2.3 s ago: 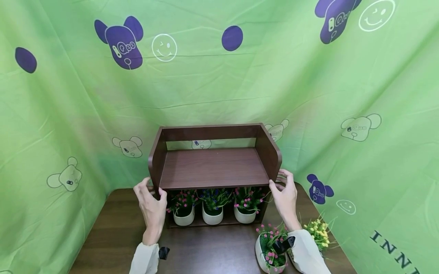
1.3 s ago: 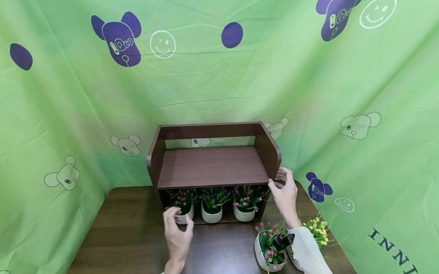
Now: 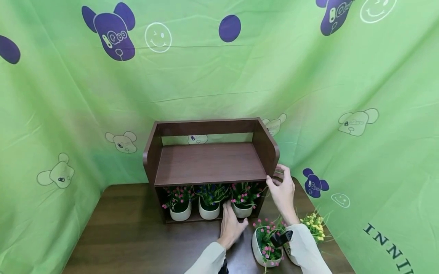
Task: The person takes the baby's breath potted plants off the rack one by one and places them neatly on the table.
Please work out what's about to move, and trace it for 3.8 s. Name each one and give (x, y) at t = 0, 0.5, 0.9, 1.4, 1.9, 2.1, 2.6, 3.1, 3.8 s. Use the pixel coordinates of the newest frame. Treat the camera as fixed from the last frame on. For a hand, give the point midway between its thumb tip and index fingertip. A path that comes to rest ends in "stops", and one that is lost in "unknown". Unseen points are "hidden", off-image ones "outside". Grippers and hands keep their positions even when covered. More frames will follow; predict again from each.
pink flower plant in white pot: (244, 202) (245, 200) (244, 199) (245, 198) (244, 198) (244, 198) (243, 202) (241, 212) (231, 229)
left hand: (249, 208) (254, 205) (255, 202) (254, 204) (253, 205) (252, 206) (251, 209) (251, 221) (242, 238)

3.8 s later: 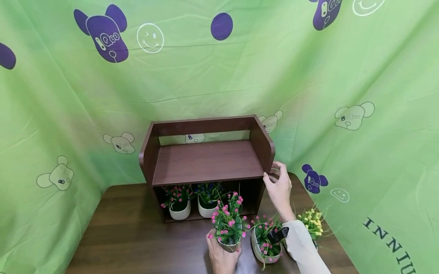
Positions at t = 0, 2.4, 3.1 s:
pink flower plant in white pot: (229, 226) (138, 248) (127, 251)
left hand: (240, 235) (159, 250) (143, 247)

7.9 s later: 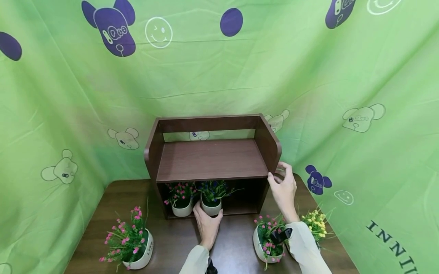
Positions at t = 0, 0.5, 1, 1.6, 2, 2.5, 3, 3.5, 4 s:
blue flower plant in white pot: (212, 198) (212, 198) (212, 197) (212, 197) (213, 198) (212, 205) (206, 215) (192, 228) (179, 234)
left hand: (222, 204) (223, 204) (222, 203) (223, 203) (223, 205) (222, 212) (216, 225) (203, 237) (190, 245)

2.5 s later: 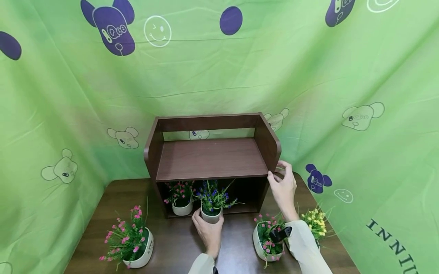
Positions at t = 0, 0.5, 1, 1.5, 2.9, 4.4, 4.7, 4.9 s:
blue flower plant in white pot: (212, 204) (206, 214) (192, 227) (179, 233) (166, 237) stops
left hand: (222, 211) (216, 224) (203, 236) (191, 244) (178, 248) unknown

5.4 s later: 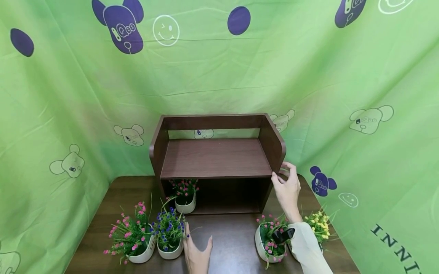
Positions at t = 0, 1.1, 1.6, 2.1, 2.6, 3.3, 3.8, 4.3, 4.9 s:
pink flower plant in white pot: (185, 196) (185, 196) (185, 194) (185, 194) (185, 194) (186, 193) (188, 194) (197, 199) (210, 215)
left hand: (211, 230) (198, 201) (196, 202) (197, 202) (197, 200) (198, 200) (200, 200) (208, 207) (220, 228)

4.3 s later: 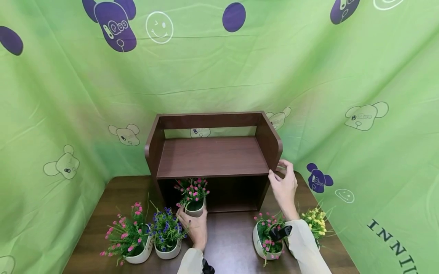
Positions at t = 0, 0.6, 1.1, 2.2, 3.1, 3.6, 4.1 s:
pink flower plant in white pot: (194, 198) (207, 214) (213, 228) (215, 232) stops
left hand: (206, 206) (218, 227) (224, 241) (227, 244) (222, 244) (213, 247) unknown

